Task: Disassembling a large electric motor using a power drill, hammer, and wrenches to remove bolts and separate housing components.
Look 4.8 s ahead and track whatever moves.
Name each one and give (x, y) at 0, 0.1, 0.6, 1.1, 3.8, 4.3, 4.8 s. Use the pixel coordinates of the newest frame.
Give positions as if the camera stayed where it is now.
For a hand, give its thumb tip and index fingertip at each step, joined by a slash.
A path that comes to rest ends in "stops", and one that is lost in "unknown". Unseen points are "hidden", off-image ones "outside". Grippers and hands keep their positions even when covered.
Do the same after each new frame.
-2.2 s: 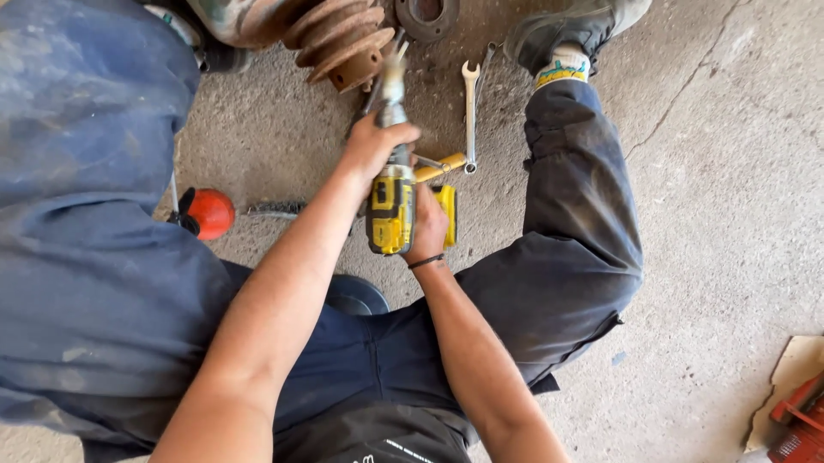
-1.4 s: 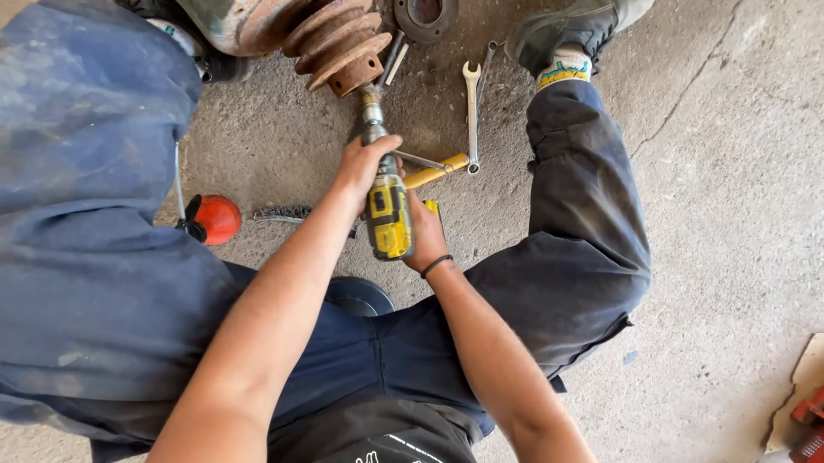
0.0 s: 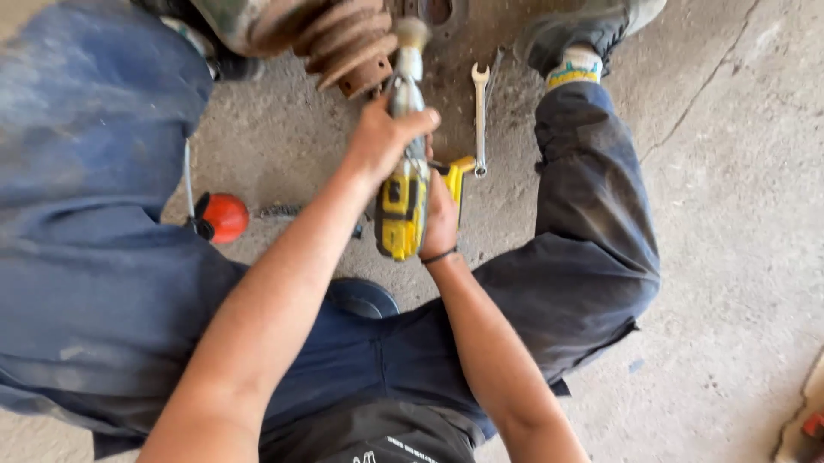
yellow cordless drill with wire brush bit: (404, 195) (407, 197) (439, 177) (485, 185) (568, 297) (638, 262) (638, 262)
red oil can with long spout: (220, 217) (220, 217) (220, 217) (220, 217) hidden (283, 124) (344, 207)
left hand: (436, 118)/(424, 110) (441, 127)/(422, 120) (450, 94)/(432, 99) (534, 166)/(510, 139) unknown
right hand: (409, 192)/(416, 180) (405, 202)/(415, 173) (474, 187)/(474, 147) (453, 187)/(495, 178) (559, 285)/(608, 298) (434, 238)/(465, 173) (354, 181)/(339, 158)

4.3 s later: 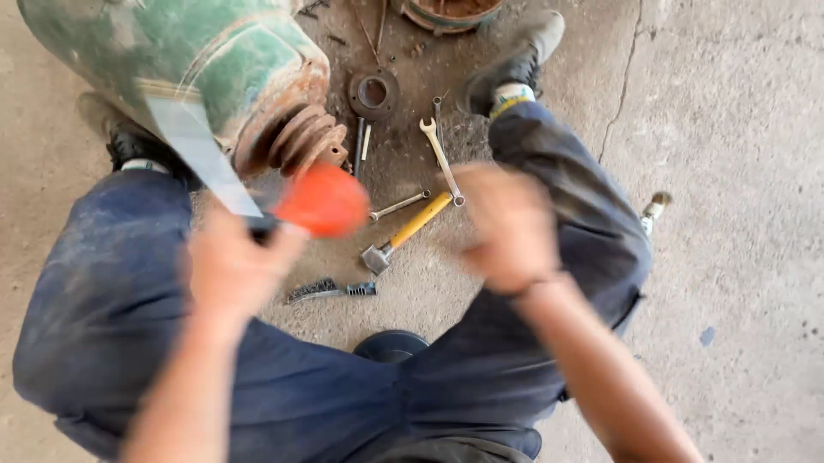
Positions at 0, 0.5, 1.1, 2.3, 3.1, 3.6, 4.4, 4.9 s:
red oil can with long spout: (315, 203) (387, 250) (416, 188) (420, 185) (420, 186) (423, 183) (420, 223) (448, 216)
left hand: (287, 228)/(263, 213) (346, 206)/(351, 203) (344, 183)/(354, 180) (348, 182)/(360, 178) (348, 179)/(359, 178) (351, 180)/(362, 178) (366, 179)/(375, 179) (385, 137)/(392, 140)
right hand: (454, 235)/(452, 175) (383, 223)/(365, 209) (392, 183)/(376, 177) (401, 186)/(375, 172) (405, 190)/(377, 175) (405, 187)/(379, 175) (408, 227)/(384, 189) (407, 201)/(393, 165)

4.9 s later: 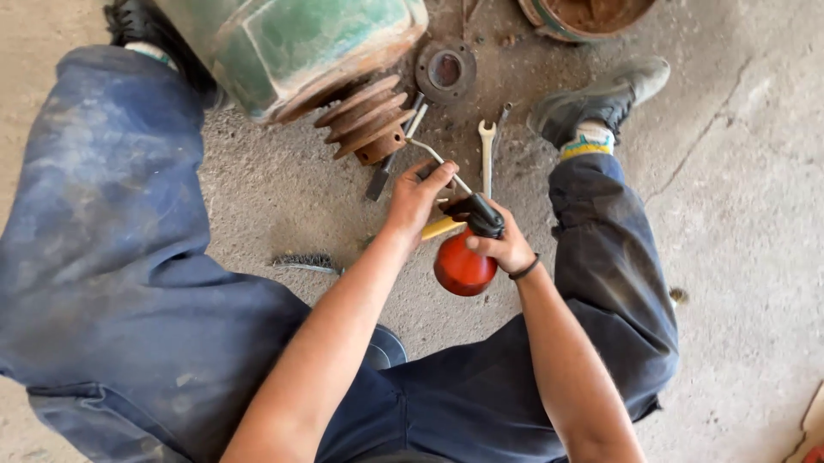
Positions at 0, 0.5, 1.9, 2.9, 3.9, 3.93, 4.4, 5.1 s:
red oil can with long spout: (467, 255) (475, 247) (421, 263) (359, 243) (348, 259) (349, 259) (401, 272) (387, 262)
rusty grooved pulley: (367, 120) (367, 120) (367, 120) (367, 120) (367, 120) (367, 120) (377, 95) (369, 104)
left hand: (454, 169)/(456, 172) (442, 162)/(453, 165) (404, 181)/(425, 189) (366, 171)/(372, 183) (289, 158)/(283, 153) (295, 159)/(286, 154) (325, 83)/(342, 92) (320, 95)/(338, 83)
right hand: (459, 247)/(453, 202) (461, 225)/(456, 207) (409, 285)/(409, 233) (344, 260)/(373, 226) (321, 251)/(361, 216) (321, 251)/(361, 213) (381, 285)/(400, 238) (368, 279)/(383, 233)

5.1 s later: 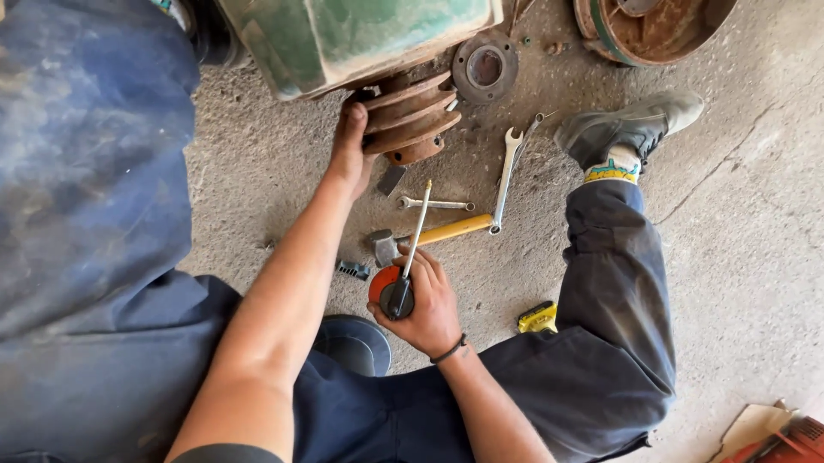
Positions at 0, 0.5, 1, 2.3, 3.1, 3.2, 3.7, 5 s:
red oil can with long spout: (393, 292) (385, 291) (387, 268) (388, 278) (389, 281) (388, 280) (385, 281) (391, 274)
rusty grooved pulley: (409, 118) (428, 130) (420, 120) (416, 115) stops
left hand: (360, 97)/(375, 82) (385, 107)/(379, 103) (378, 109)/(367, 100) (379, 148)/(383, 155) (379, 153)/(383, 159) (379, 153)/(382, 158) (381, 153)/(383, 159) (415, 198)/(410, 196)
right hand: (368, 306)/(395, 261) (373, 298)/(392, 252) (368, 284)/(396, 235) (367, 275)/(402, 238) (374, 271)/(399, 234) (375, 270)/(402, 238) (370, 269)/(402, 239) (369, 278)/(396, 237)

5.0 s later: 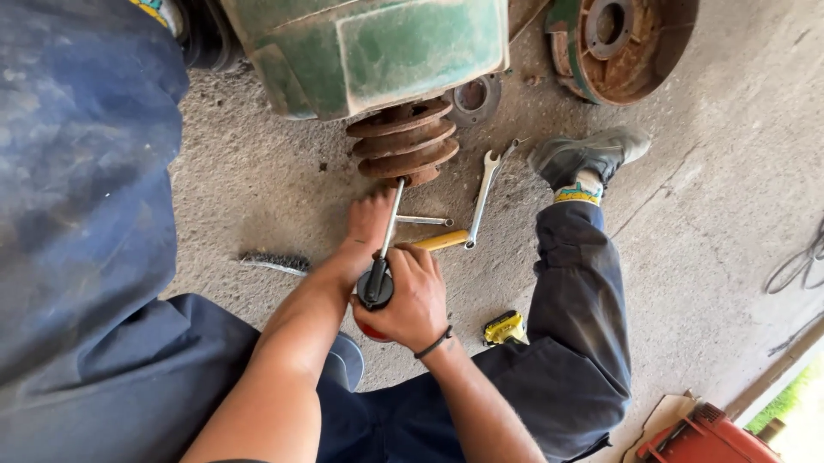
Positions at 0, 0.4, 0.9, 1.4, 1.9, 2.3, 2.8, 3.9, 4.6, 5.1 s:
red oil can with long spout: (375, 302) (382, 308) (383, 302) (375, 311) (365, 309) (354, 309) (341, 298) (343, 294) (338, 295) (329, 298)
dark steel flat chisel: hidden (428, 202) (426, 256) stops
left hand: (391, 214)/(385, 212) (415, 215)/(403, 237) (360, 237)/(357, 229) (292, 279)/(294, 241) (365, 284)/(353, 247) (368, 292)/(357, 249) (359, 289)/(347, 241) (342, 286)/(340, 226) stops
right hand: (352, 306)/(381, 264) (362, 312)/(385, 262) (364, 300)/(388, 254) (354, 301)/(384, 256) (349, 305)/(379, 269) (339, 311)/(370, 267) (325, 301)/(359, 263) (327, 294)/(356, 266) (321, 298)/(351, 263) (306, 340)/(343, 287)

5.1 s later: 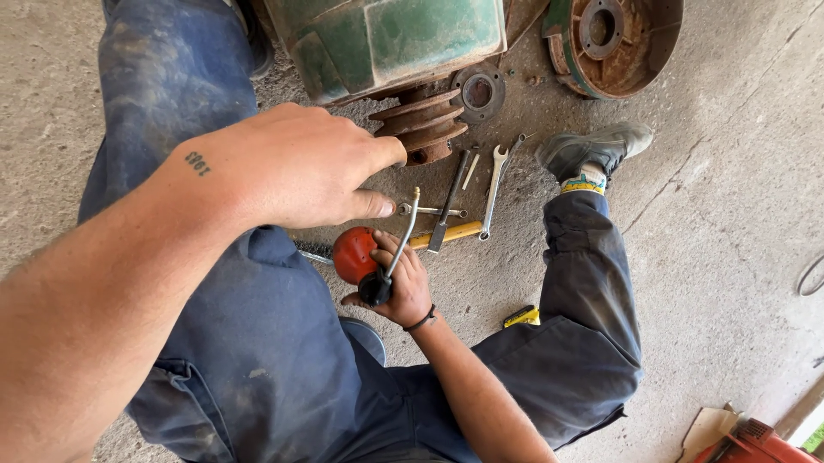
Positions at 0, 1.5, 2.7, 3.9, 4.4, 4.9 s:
red oil can with long spout: (362, 262) (347, 232) (338, 225) (416, 247) (417, 256) (419, 264)
left hand: (383, 207)/(377, 168) (355, 206)/(354, 162) (352, 200)/(346, 166) (344, 235)/(357, 193) unknown
right hand: (341, 302)/(374, 251) (319, 243)/(366, 213) (309, 228)/(359, 208) (439, 233)/(428, 222) unknown

